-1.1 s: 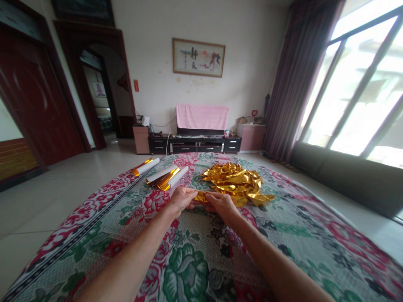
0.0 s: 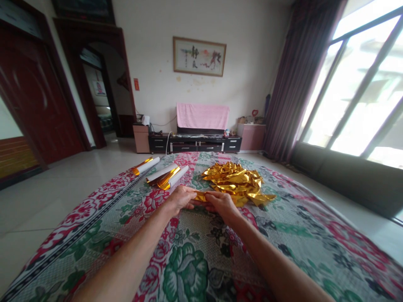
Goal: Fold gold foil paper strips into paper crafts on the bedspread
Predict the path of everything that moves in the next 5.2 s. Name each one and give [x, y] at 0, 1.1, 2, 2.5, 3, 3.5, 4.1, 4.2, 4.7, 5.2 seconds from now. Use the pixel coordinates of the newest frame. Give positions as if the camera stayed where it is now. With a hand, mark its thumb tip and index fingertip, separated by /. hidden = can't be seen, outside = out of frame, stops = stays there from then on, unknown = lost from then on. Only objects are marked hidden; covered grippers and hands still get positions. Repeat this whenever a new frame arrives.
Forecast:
left hand: [199, 196]/[204, 194] [200, 195]/[205, 194] [200, 193]/[203, 195] [201, 193]/[203, 195] [201, 193]/[203, 195] [200, 193]/[203, 195] [199, 189]/[200, 194] [197, 185]/[199, 193] [197, 190]/[198, 194] [198, 192]/[202, 193]
right hand: [205, 195]/[201, 193] [206, 194]/[201, 192] [206, 194]/[200, 193] [205, 194]/[200, 193] [205, 194]/[199, 193] [205, 195]/[199, 194] [207, 190]/[201, 192] [210, 187]/[203, 190] [206, 191]/[201, 192] [205, 194]/[200, 192]

